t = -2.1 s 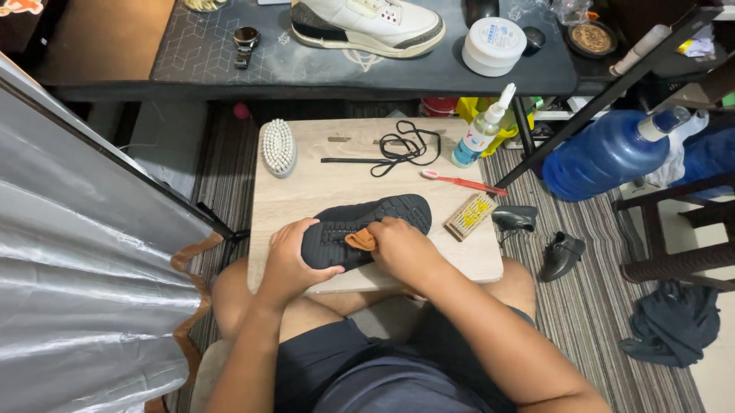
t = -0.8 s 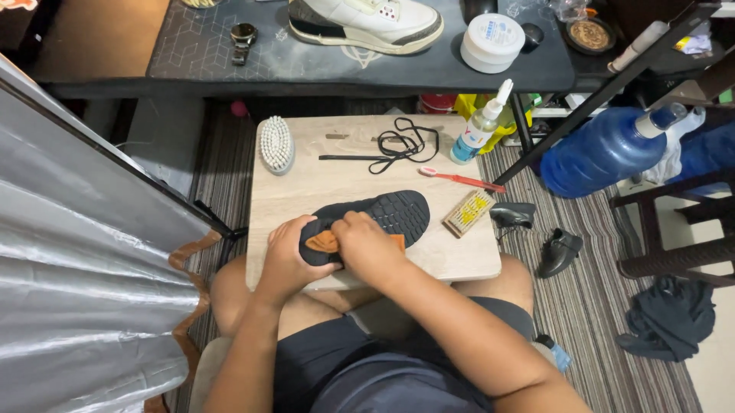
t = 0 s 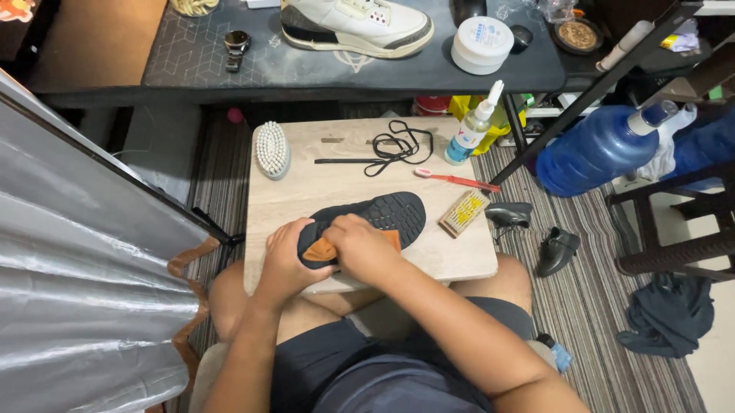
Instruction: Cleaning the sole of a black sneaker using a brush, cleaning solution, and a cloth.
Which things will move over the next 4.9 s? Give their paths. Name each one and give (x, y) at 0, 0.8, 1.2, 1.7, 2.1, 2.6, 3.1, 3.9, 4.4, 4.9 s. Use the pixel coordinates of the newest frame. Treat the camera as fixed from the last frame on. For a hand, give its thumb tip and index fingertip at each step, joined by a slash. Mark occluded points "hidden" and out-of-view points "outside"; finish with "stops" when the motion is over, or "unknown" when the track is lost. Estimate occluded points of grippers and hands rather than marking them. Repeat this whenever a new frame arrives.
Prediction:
black sneaker: (363, 225) (358, 227) (339, 218) (353, 195) (355, 187) (358, 186) (363, 187) (358, 181) (363, 184) (365, 188)
orange cloth: (323, 249) (357, 243) (400, 238) (403, 222) (399, 235) (391, 231) (394, 226) (382, 210) (386, 208) (392, 209)
left hand: (334, 276)/(313, 220) (338, 272)/(310, 219) (338, 266)/(295, 185) (359, 217)/(358, 152) (368, 159)/(363, 124) (381, 160)/(373, 125) (377, 142)/(377, 122) (368, 134)/(365, 117) (378, 145)/(372, 125) (379, 153)/(371, 130)
right hand: (336, 243)/(333, 245) (363, 246)/(355, 243) (395, 226)/(389, 205) (396, 212)/(395, 191) (390, 229)/(387, 217) (382, 227)/(384, 221) (384, 219)/(383, 214) (367, 210)/(370, 202) (370, 208)/(374, 195) (379, 207)/(380, 195)

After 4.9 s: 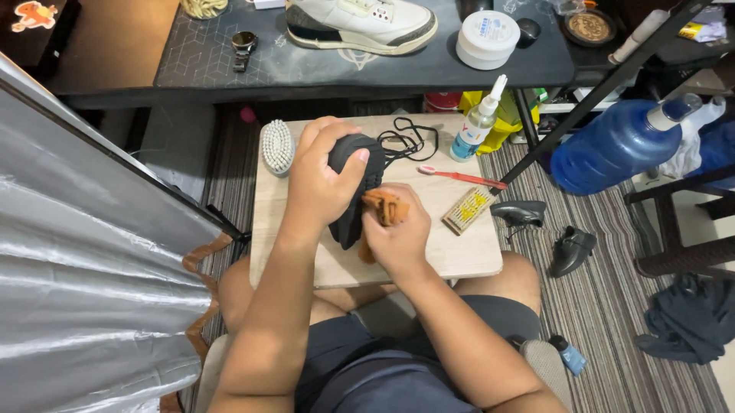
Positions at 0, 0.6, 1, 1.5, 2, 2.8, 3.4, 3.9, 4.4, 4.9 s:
black sneaker: (356, 189) (361, 183) (355, 186) (356, 187) (351, 191) (335, 189) (325, 193) (311, 195) (334, 202) (347, 208)
orange cloth: (384, 210) (393, 199) (385, 212) (389, 205) (376, 219) (363, 210) (355, 246) (393, 247) (441, 241) (452, 237)
left hand: (369, 154)/(360, 131) (377, 158)/(365, 136) (366, 158)/(353, 137) (366, 162)/(353, 139) (348, 156)/(339, 138) (326, 152)/(322, 137) (299, 152)/(301, 135) (239, 168)/(255, 148) (230, 201)/(249, 170) (256, 216)/(270, 176)
right hand: (371, 209)/(371, 196) (375, 193)/(379, 180) (371, 205)/(370, 195) (373, 198)/(373, 186) (364, 213)/(362, 201) (350, 202)/(346, 192) (352, 253)/(344, 238) (392, 226)/(396, 216) (447, 211)/(454, 201) (454, 204)/(464, 194)

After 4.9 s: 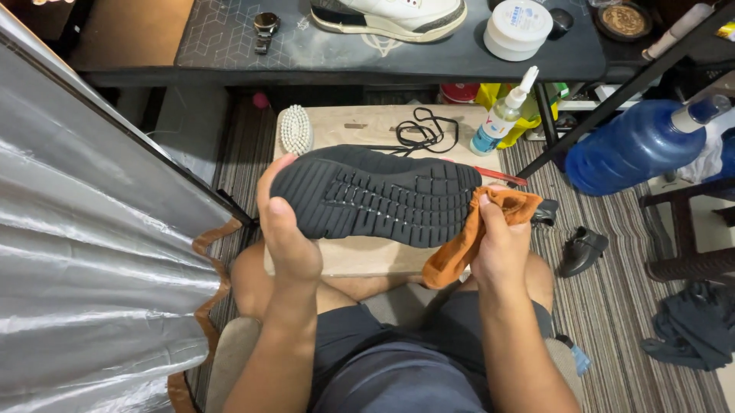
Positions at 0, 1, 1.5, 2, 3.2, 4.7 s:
black sneaker: (373, 197) (355, 231) (359, 231) (358, 231) (362, 230) (363, 213)
orange cloth: (475, 232) (387, 249) (387, 251) (388, 251) (445, 205) (346, 240)
left hand: (281, 202)/(294, 161) (354, 269)/(310, 213) (360, 270)/(315, 218) (361, 273)/(324, 223) (349, 287)/(310, 214) (332, 266)/(313, 218)
right hand: (480, 197)/(491, 188) (382, 250)/(369, 237) (392, 250)/(376, 239) (393, 249)/(376, 238) (441, 189)/(457, 185) (311, 290)/(298, 259)

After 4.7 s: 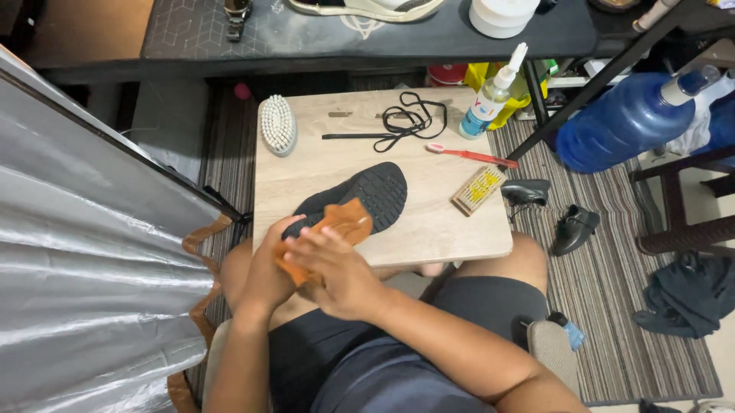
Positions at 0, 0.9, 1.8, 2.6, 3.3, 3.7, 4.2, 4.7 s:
black sneaker: (350, 204) (335, 210) (244, 196) (239, 201) (237, 205) (224, 209) (225, 217) (244, 220)
orange cloth: (333, 233) (352, 244) (293, 267) (424, 194) (298, 221) (283, 254) (358, 179) (357, 172)
left hand: (321, 259)/(300, 211) (325, 264)/(289, 215) (233, 272)/(172, 231) (222, 280)/(164, 234) (212, 295)/(155, 239) (198, 305)/(136, 245) (202, 311)/(136, 253) (220, 320)/(144, 255)
right hand: (300, 285)/(285, 255) (353, 252)/(349, 223) (277, 309)/(258, 292) (385, 233)/(418, 196) (292, 246)/(270, 220) (315, 272)/(286, 243) (346, 216)/(350, 191) (266, 324)/(224, 326)

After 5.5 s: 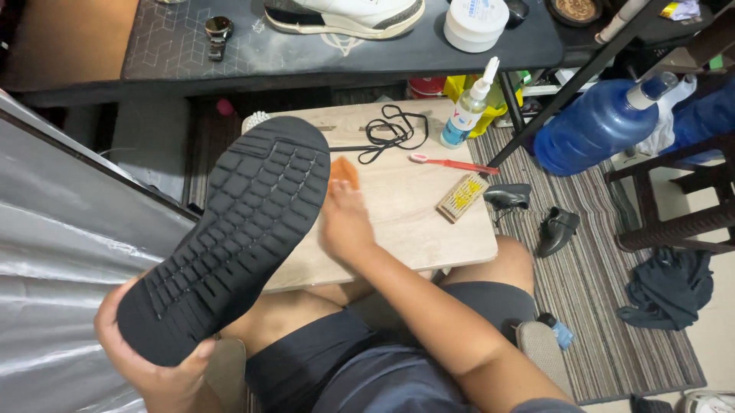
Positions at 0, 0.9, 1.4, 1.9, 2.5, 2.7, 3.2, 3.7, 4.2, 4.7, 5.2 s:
black sneaker: (230, 239) (231, 245) (248, 242) (257, 241) (339, 237) (336, 238) (347, 230) (317, 239) (320, 231) (319, 221) (321, 221)
orange cloth: (342, 174) (362, 188) (374, 196) (298, 347) (374, 204) (357, 210) (337, 226) (394, 184) (364, 183) (381, 201) (368, 189)
left hand: (212, 342)/(126, 282) (212, 347)/(124, 285) (226, 334)/(151, 275) (240, 327)/(172, 267) (321, 287)/(297, 225) (321, 287)/(297, 225) (321, 287)/(303, 233) (297, 298)/(267, 244) (306, 282)/(289, 227) (329, 245)/(324, 190) (327, 243)/(327, 194)
right hand: (328, 217)/(326, 188) (326, 227)/(311, 194) (360, 239)/(359, 207) (311, 338)/(299, 332) (380, 240)/(367, 212) (359, 253)/(335, 232) (339, 255)/(322, 240) (399, 205)/(387, 185) (355, 209)/(350, 179) (382, 248)/(363, 207) (355, 210)/(348, 179)

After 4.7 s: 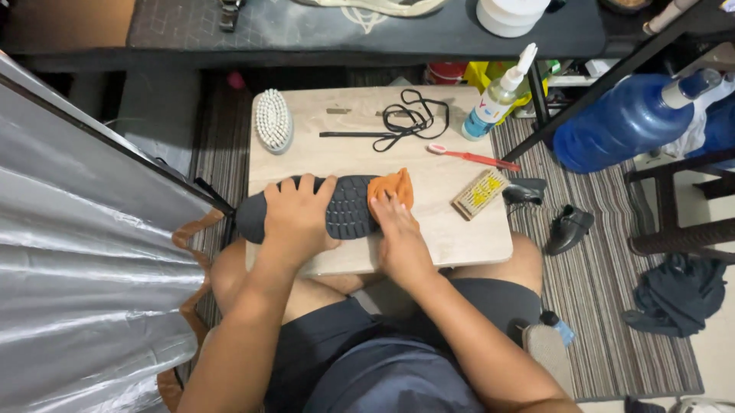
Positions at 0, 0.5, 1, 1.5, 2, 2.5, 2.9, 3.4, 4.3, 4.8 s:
black sneaker: (326, 208) (327, 208) (328, 207) (313, 207) (305, 215) (308, 215) (307, 216) (295, 219) (307, 219) (306, 221)
orange cloth: (390, 190) (379, 178) (392, 190) (405, 189) (404, 217) (404, 217) (404, 217) (404, 217) (385, 172) (329, 154)
wooden brush with yellow bristles: (480, 193) (480, 193) (480, 193) (480, 193) (478, 192) (477, 194) (487, 187) (481, 204) stops
left hand: (334, 232)/(332, 176) (332, 231)/(335, 181) (336, 240)/(330, 180) (334, 239)/(316, 176) (328, 247)/(301, 192) (333, 244)/(303, 191) (328, 246)/(305, 189) (286, 245)/(311, 194) (332, 211)/(324, 214) (338, 216)/(323, 204)
right hand: (389, 238)/(372, 196) (364, 199)/(358, 166) (392, 234)/(377, 196) (401, 225)/(393, 190) (462, 205)/(515, 183) (442, 205)/(507, 185) (465, 207)/(511, 186) (476, 227)/(500, 196) (404, 200)/(398, 165) (334, 187)/(341, 158)

